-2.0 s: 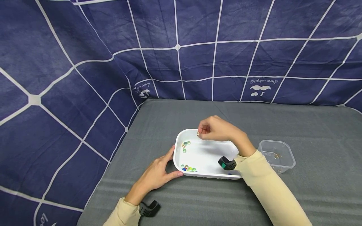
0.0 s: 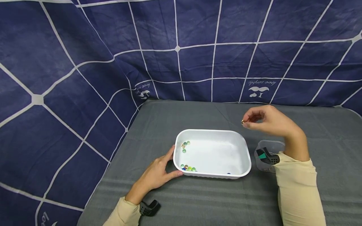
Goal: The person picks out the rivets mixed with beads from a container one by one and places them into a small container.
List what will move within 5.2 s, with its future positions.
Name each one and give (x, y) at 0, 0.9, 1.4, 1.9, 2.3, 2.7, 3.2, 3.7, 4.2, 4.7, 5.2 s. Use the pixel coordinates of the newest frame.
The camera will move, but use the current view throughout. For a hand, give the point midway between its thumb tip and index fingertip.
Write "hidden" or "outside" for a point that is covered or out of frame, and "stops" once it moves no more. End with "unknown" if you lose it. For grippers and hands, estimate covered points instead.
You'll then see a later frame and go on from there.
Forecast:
small gold rivet: (243, 122) (273, 116) (289, 116) (296, 116) hidden hidden hidden hidden hidden hidden hidden
right hand: (244, 125) (276, 120) (293, 120) (300, 119) (301, 118) (300, 117) (291, 118) (281, 118) (260, 119) (243, 120) (229, 121)

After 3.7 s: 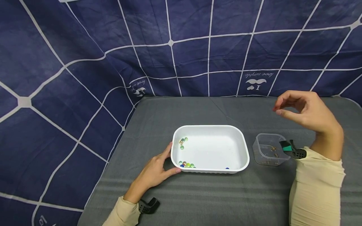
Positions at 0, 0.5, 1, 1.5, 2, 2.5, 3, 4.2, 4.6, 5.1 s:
right hand: (279, 110) (257, 112) (240, 114) (226, 115) (216, 115) (209, 113) (197, 115) (185, 133) (184, 137) (183, 141)

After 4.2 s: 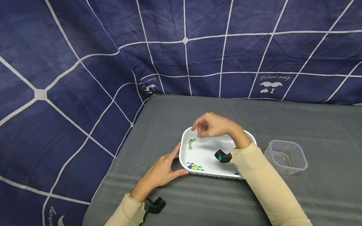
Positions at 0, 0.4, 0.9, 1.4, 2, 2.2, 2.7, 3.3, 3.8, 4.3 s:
right hand: (195, 134) (194, 138) (192, 142) (189, 144) (189, 146) (190, 146) (190, 147) (190, 147) (190, 146) (191, 144)

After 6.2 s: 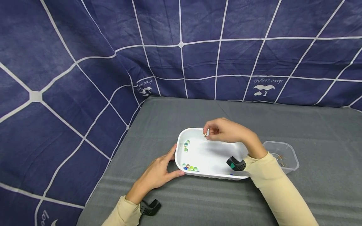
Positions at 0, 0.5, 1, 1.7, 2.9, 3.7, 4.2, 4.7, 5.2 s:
small gold rivet: (205, 136) (213, 132) (227, 125) (247, 121) (280, 120) (298, 121) (270, 155) stops
right hand: (205, 138) (214, 135) (227, 128) (248, 123) (282, 123) (300, 123) (300, 123) (295, 123) (288, 123)

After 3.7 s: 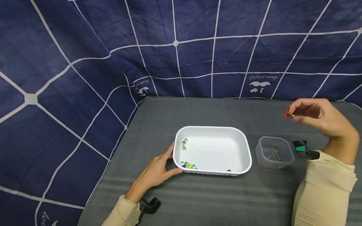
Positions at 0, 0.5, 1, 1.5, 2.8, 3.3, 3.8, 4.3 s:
small gold rivet: (292, 116) (266, 150) (266, 150) (266, 150) hidden hidden hidden hidden
right hand: (294, 118) (295, 117) (289, 117) (283, 118) (248, 121) (232, 122) (219, 121) (211, 119)

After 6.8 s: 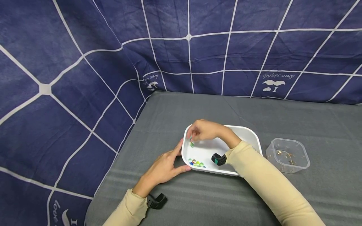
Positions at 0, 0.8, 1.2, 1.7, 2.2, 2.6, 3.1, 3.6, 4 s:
small gold rivet: (192, 143) (192, 143) (192, 143) (193, 142) (193, 142) (194, 141) (196, 140) stops
right hand: (189, 141) (190, 145) (190, 145) (191, 145) (192, 145) (192, 146) (195, 142) stops

